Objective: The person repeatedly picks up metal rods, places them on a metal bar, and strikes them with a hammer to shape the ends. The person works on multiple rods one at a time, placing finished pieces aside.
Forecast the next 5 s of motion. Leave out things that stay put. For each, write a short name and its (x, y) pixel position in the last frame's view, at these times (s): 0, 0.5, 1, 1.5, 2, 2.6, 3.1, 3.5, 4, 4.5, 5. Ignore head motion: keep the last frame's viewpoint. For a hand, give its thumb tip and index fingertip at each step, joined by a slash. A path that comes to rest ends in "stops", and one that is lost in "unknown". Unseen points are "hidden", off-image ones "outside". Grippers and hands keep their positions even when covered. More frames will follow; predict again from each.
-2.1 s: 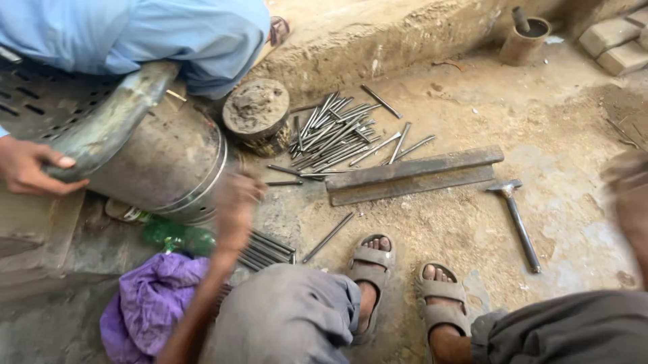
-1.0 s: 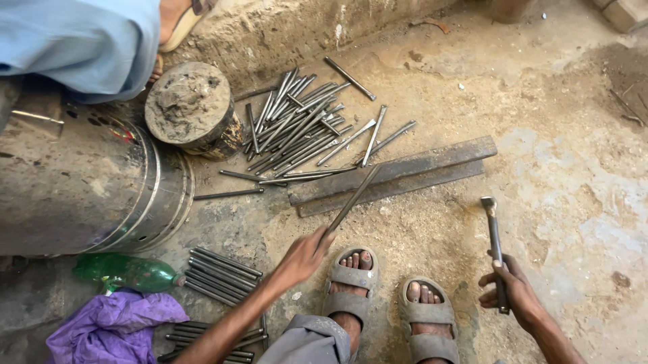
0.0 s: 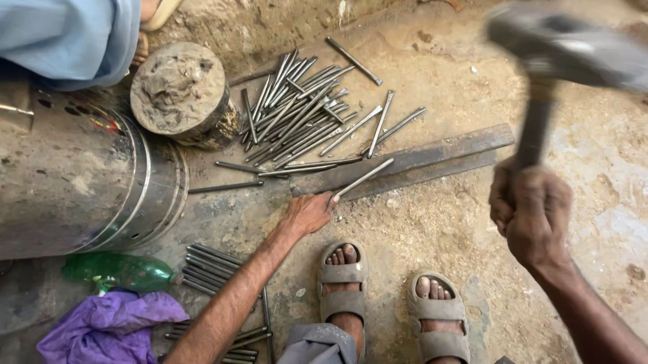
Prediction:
metal hammer: (537, 116) (533, 98) (520, 128) (434, 174) (437, 180) (495, 124) (488, 120) (463, 142) (477, 122) (437, 177) (433, 167)
left hand: (334, 201)/(328, 202) (336, 205)/(332, 205) (337, 203)/(332, 199) (335, 198)/(324, 202) (334, 198)/(329, 193) (343, 197)/(331, 203) (340, 195)/(333, 198) (346, 191)/(338, 195) (345, 191)/(332, 195) (343, 186)/(340, 177) (338, 188)/(332, 185)
right hand: (526, 185)/(498, 204) (515, 179)/(484, 192) (504, 187)/(481, 210) (444, 181)/(446, 212) (450, 200)/(448, 226) (503, 178)/(482, 201) (496, 175)/(478, 199) (481, 173)/(478, 199) (476, 172)/(473, 190) (445, 191)/(449, 215) (448, 180)/(449, 209)

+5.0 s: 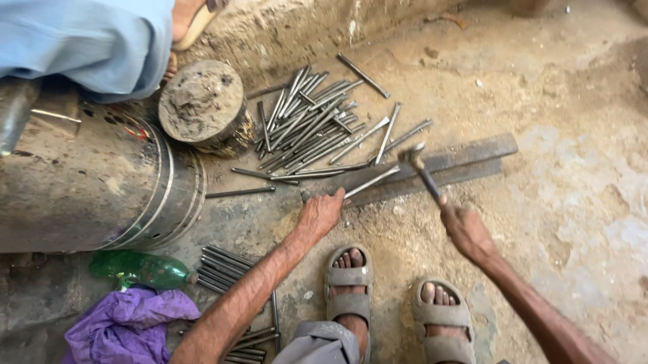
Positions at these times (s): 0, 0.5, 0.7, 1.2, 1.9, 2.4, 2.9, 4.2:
metal hammer: (429, 183) (445, 174) (459, 173) (418, 183) (427, 190) (433, 196) (435, 165) (438, 198)
steel rod: (369, 184) (368, 184) (368, 185) (366, 187) (365, 188) (361, 192) (366, 195) (367, 229)
left hand: (341, 201)/(335, 198) (334, 202)/(336, 190) (334, 205)/(333, 201) (330, 202)/(331, 200) (329, 209)/(335, 193) (330, 208)/(329, 205) (328, 217)/(332, 206) (357, 243)/(354, 237)
right hand: (445, 196)/(446, 224) (456, 194)/(456, 216) (469, 198)/(456, 219) (433, 197)/(436, 217) (438, 208)/(444, 226) (445, 214)/(446, 241) (457, 203)/(448, 229) (445, 215)/(448, 242)

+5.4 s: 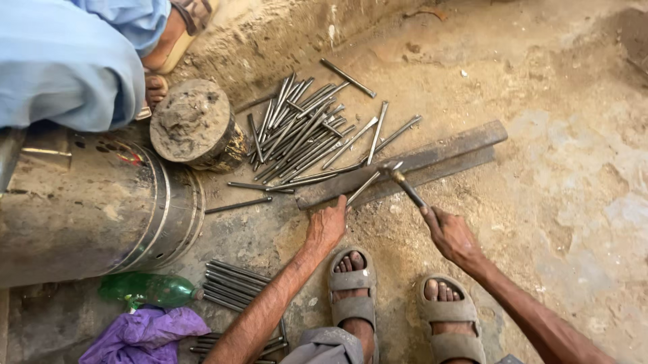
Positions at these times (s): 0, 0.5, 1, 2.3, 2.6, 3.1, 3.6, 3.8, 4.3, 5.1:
metal hammer: (413, 195) (423, 182) (425, 186) (429, 182) (415, 187) (443, 191) stops
steel rod: (359, 191) (365, 187) (363, 192) (361, 187) (362, 187) (315, 155) (310, 145) stops
steel rod: hidden hidden hidden hidden hidden hidden (243, 273) (244, 277) (253, 265) (346, 168)
left hand: (338, 212)/(338, 202) (340, 212)/(340, 200) (337, 216)/(338, 204) (333, 207)/(336, 198) (333, 214)/(344, 192) (320, 173)/(310, 163) (249, 275)/(253, 250) (242, 285)/(250, 269) (255, 271)/(258, 260) (345, 175)/(339, 162)
right hand: (427, 212)/(429, 227) (437, 198)/(439, 214) (438, 210)/(436, 226) (439, 202)/(433, 216) (429, 200)/(435, 215) (452, 208)/(457, 225) (451, 206)/(458, 222) (450, 206)/(457, 221) (452, 206)/(458, 223) (452, 208)/(453, 226)

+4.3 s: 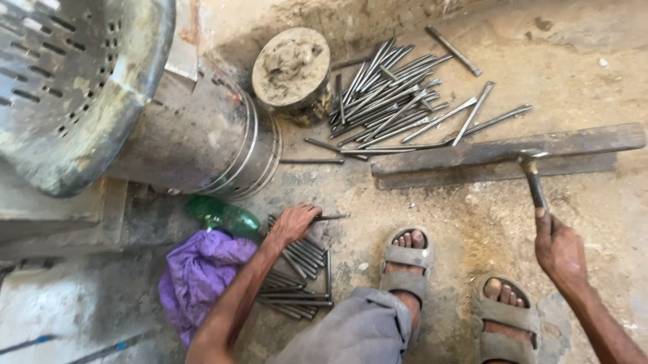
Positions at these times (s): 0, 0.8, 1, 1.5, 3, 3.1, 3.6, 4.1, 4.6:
metal hammer: (536, 190) (535, 190) (535, 191) (539, 191) (584, 166) (507, 179) (511, 181) (552, 165) (520, 164)
steel rod: (314, 218) (437, 141) (434, 156) (442, 170) (442, 167) (442, 165) (443, 165) (451, 171) (445, 158)
left hand: (314, 224)/(319, 215) (434, 148)/(431, 134) (436, 161)/(434, 153) (438, 191)/(449, 171) (413, 183)/(410, 178) (418, 180)/(413, 176) (419, 179)/(412, 176) (422, 182)/(426, 173) (423, 175)/(419, 167)
right hand: (539, 210)/(540, 230) (539, 211)/(533, 232) (541, 212)/(537, 230) (541, 215)/(528, 233) (552, 188)/(545, 191) (518, 192)/(512, 206) (515, 196)/(520, 213) (553, 194)/(546, 213) (526, 187)/(529, 210)

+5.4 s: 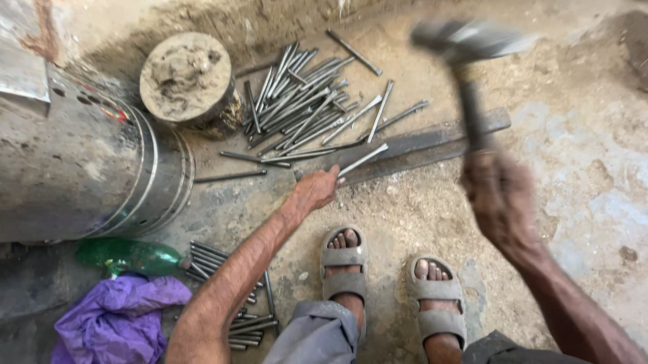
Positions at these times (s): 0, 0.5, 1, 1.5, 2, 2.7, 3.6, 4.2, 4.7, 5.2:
metal hammer: (470, 106) (444, 106) (475, 122) (429, 173) (417, 178) (411, 175) (420, 162) (456, 144) (405, 177) (403, 187)
steel rod: (359, 163) (359, 163) (358, 165) (358, 166) (362, 171) (356, 162) (356, 160) (352, 161) (350, 162) (349, 154)
left hand: (341, 180)/(332, 177) (337, 182)/(335, 177) (338, 183)/(330, 177) (343, 178)/(331, 173) (341, 189)/(333, 183) (336, 174)/(327, 168) (333, 165)/(331, 152) (330, 167)/(327, 164) (329, 164)/(325, 161) (329, 158)/(326, 153)
right hand: (485, 163)/(470, 181) (457, 162)/(446, 171) (476, 170)/(465, 188) (440, 194)/(442, 207) (430, 200)/(432, 216) (424, 196)/(425, 211) (437, 189)/(430, 208) (453, 191)/(442, 203) (420, 193)/(420, 203) (411, 210)/(419, 217)

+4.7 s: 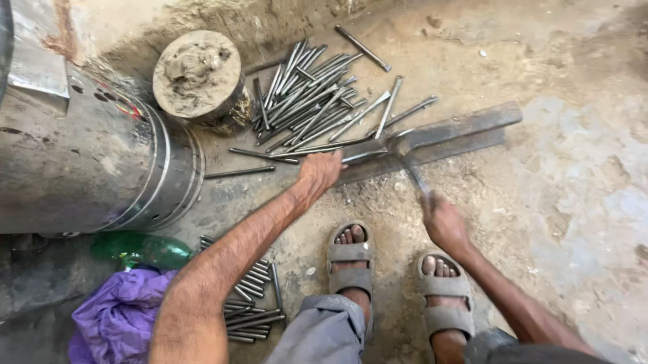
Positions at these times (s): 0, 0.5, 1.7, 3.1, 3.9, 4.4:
metal hammer: (414, 174) (411, 184) (426, 174) (427, 165) (422, 169) (435, 162)
steel rod: (358, 158) (357, 149) (355, 160) (354, 201) (369, 164) (375, 157)
left hand: (337, 160)/(333, 158) (338, 154)/(334, 149) (343, 167)/(336, 166) (361, 199)/(357, 194) (351, 179)/(350, 174) (352, 172)/(351, 171)
right hand: (428, 190)/(429, 200) (420, 207)/(428, 214) (438, 199)/(436, 214) (438, 183)/(443, 197) (432, 188)/(435, 207) (438, 184)/(437, 199)

